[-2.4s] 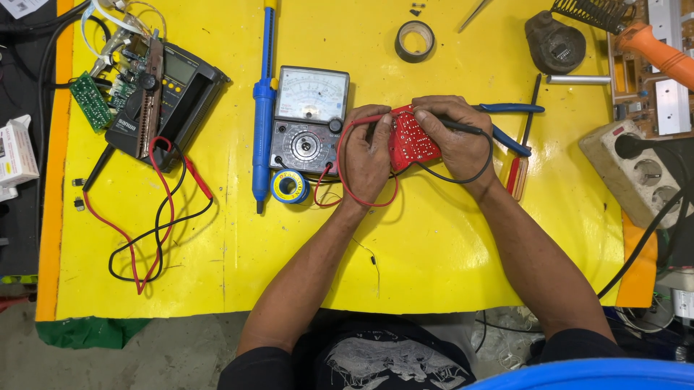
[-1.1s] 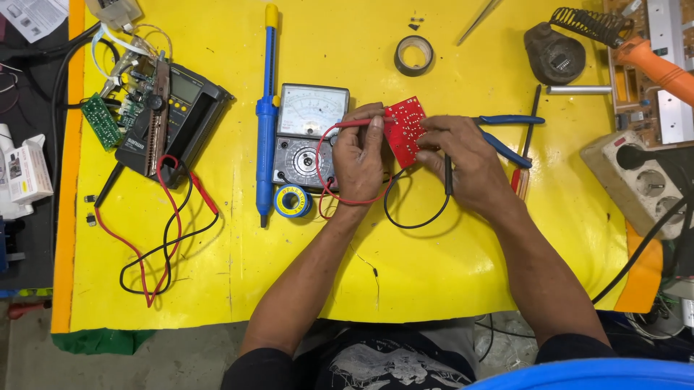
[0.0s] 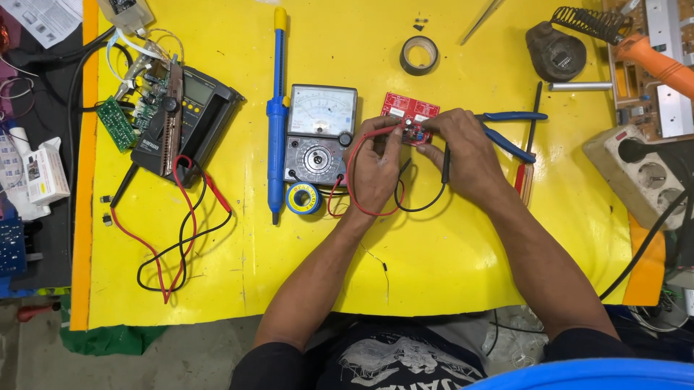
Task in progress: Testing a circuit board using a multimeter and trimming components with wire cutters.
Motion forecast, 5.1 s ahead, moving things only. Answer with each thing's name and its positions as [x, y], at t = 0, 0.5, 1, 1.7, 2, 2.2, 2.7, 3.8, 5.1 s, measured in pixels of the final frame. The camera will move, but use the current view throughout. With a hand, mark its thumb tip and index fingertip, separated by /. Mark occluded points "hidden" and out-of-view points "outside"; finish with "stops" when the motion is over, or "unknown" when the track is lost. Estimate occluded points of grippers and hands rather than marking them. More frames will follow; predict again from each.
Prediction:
red circuit board: [409, 118] [411, 116] [412, 117] [414, 126] [415, 133] [418, 133] [417, 131] [418, 128] [423, 127]
red multimeter probe: [384, 130] [385, 132] [385, 128] [382, 132] [393, 134] [398, 127] [399, 112] [400, 118] [410, 103]
black multimeter probe: [446, 161] [504, 140] [452, 159] [459, 158] [489, 139] [488, 141] [457, 147] stops
left hand: [396, 128]/[397, 122] [399, 130]/[401, 125] [397, 125]/[401, 119] [400, 130]/[400, 124] [408, 130]/[407, 122] [410, 126]/[409, 120] [411, 117]/[407, 120] [413, 121]/[413, 123] [419, 110]/[412, 116]
right hand: [420, 148]/[423, 125] [487, 104]/[479, 97] [436, 137]/[435, 126] [439, 138]/[440, 134] [465, 119]/[451, 112] [481, 115]/[445, 101] [437, 141]/[440, 126] [430, 140]/[431, 130] [436, 139]/[436, 131]

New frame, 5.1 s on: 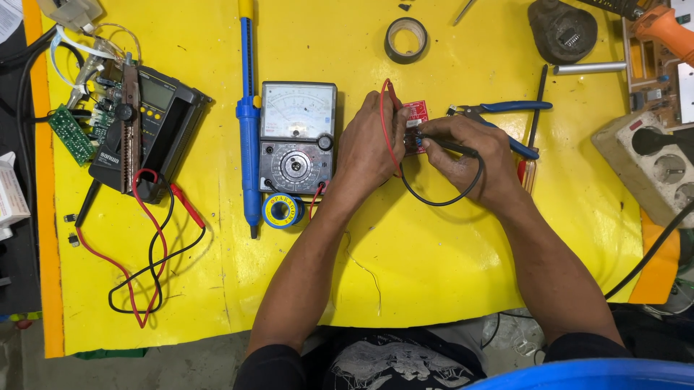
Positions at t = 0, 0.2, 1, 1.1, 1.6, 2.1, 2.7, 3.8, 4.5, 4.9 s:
red circuit board: [410, 127] [409, 127] [408, 128] [407, 129] [398, 129] [399, 127] [396, 130] [394, 131] [417, 111] [392, 121]
red multimeter probe: [395, 99] [395, 98] [394, 98] [387, 103] [370, 121] [366, 125] [346, 121] [322, 113] [347, 111] [368, 123]
black multimeter probe: [451, 145] [451, 146] [452, 145] [461, 141] [462, 145] [457, 144] [446, 151] [421, 153] [483, 140] [454, 134]
left hand: [404, 107]/[398, 113] [405, 108]/[398, 114] [405, 107]/[398, 114] [400, 109]/[397, 112] [378, 120]/[383, 110] [383, 128]/[382, 123] [363, 116]/[362, 112] [346, 108]/[346, 108] [357, 107]/[357, 99] [388, 121]/[387, 115]
right hand: [424, 142]/[425, 132] [422, 142]/[424, 132] [423, 140]/[424, 132] [429, 139]/[427, 127] [430, 136]/[430, 122] [428, 137]/[429, 116] [418, 151]/[417, 124] [411, 155]/[410, 130] [445, 117]/[428, 124] [431, 125]/[424, 114]

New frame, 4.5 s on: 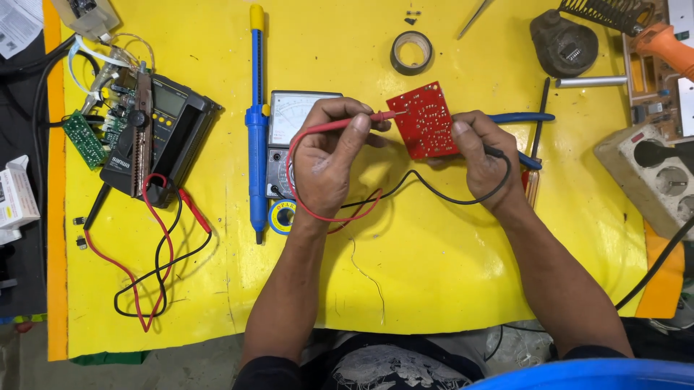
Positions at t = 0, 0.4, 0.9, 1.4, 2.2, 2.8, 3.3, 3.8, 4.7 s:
red circuit board: [423, 121] [399, 130] [390, 128] [388, 128] [393, 130] [397, 130] [421, 127] [426, 129] [426, 132]
red multimeter probe: [356, 120] [375, 132] [377, 131] [379, 137] [378, 133] [376, 132] [353, 134] [353, 135] [347, 141]
black multimeter probe: [488, 149] [459, 144] [454, 152] [448, 155] [456, 154] [442, 144] [457, 177] [457, 170] [452, 179]
left hand: [366, 116]/[366, 109] [395, 130]/[394, 125] [389, 129]/[387, 122] [391, 133]/[389, 129] [388, 129]/[388, 121] [392, 128]/[393, 119] [358, 114]/[377, 122] [349, 113]/[368, 119] [350, 119]/[368, 127]
right hand: [450, 127]/[433, 133] [436, 134]/[430, 124] [424, 144]/[421, 135] [423, 143]/[424, 126] [423, 139]/[423, 125] [413, 140]/[425, 112] [446, 139]/[451, 137] [434, 145]/[453, 137] [423, 159]/[448, 158]

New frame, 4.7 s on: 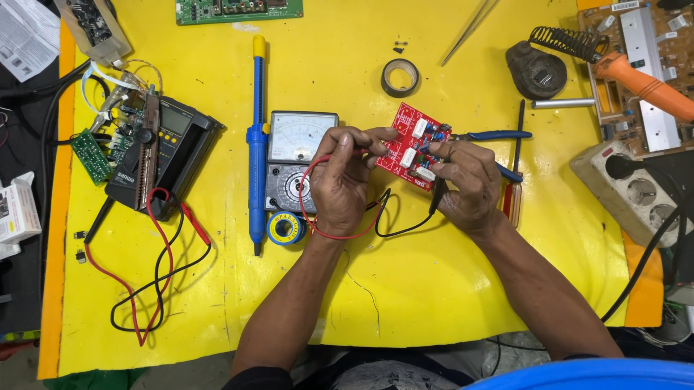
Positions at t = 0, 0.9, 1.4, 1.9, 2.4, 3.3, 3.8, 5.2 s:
red circuit board: [414, 146] [420, 141] [400, 162] [399, 157] stops
red multimeter probe: [343, 155] [368, 149] [360, 136] [362, 144] stops
black multimeter probe: [439, 190] [443, 181] [443, 166] [441, 163] [438, 164] [471, 154] [456, 160] [454, 165]
left hand: [345, 135]/[362, 142] [379, 144]/[382, 119] [367, 135]/[375, 113] [379, 142]/[381, 137] stops
right hand: [413, 171]/[435, 170] [431, 153]/[448, 143] [416, 169]/[421, 139] [416, 162]/[418, 138] [415, 160]/[416, 133] [446, 141]/[435, 123] [425, 152]/[425, 142] [424, 160]/[422, 152]

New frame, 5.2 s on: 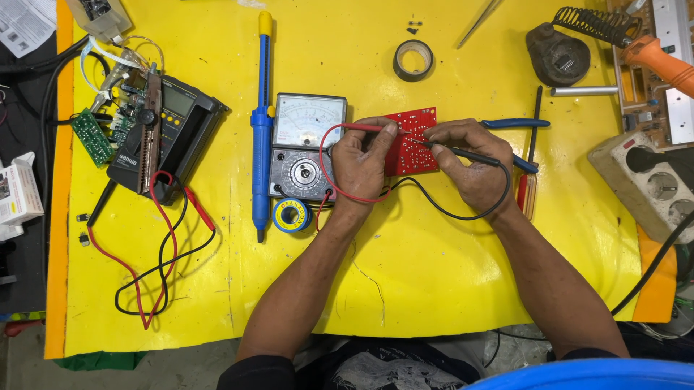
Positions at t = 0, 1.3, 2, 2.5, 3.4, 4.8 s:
red circuit board: [410, 142] [407, 137] [408, 136] [409, 136] [409, 137] [414, 124]
red multimeter probe: [373, 128] [369, 126] [368, 126] [367, 125] [367, 125] [358, 119]
black multimeter probe: [470, 154] [473, 154] [478, 154] [474, 158] [474, 156] [450, 145]
left hand: [392, 130]/[392, 125] [386, 128]/[389, 124] [388, 127]/[388, 122] [386, 127]/[387, 122] [385, 127]/[387, 123] [376, 119]/[377, 112]
right hand: [437, 148]/[436, 139] [436, 154]/[436, 147] [440, 158]/[438, 151] [436, 164]/[433, 156] [435, 163]/[433, 153] [433, 161]/[433, 116]

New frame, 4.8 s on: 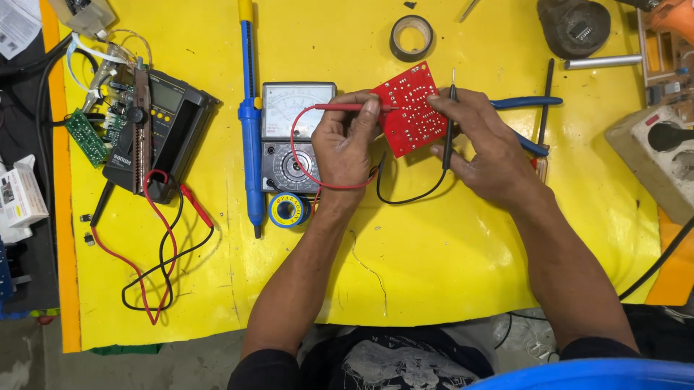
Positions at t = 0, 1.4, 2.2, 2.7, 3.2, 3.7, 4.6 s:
red circuit board: [411, 108] [402, 147] [403, 145] [419, 156] [418, 163] [415, 160] [418, 155]
red multimeter probe: [351, 106] [370, 113] [381, 121] [383, 124] [391, 130] [383, 125] [393, 140]
black multimeter probe: [450, 130] [468, 148] [469, 153] [458, 143] [467, 139] [480, 135] [469, 148]
left hand: [370, 105]/[372, 97] [391, 120]/[390, 116] [401, 130]/[396, 127] [403, 135]/[403, 134] [411, 138]/[410, 134] [403, 129]/[402, 123] [409, 144]/[412, 136]
right hand: [432, 147]/[430, 100] [440, 138]/[434, 135] [437, 146]/[432, 128] [440, 131]/[438, 114] [436, 130]/[437, 115] [441, 137]/[435, 125] [441, 154]/[435, 138]

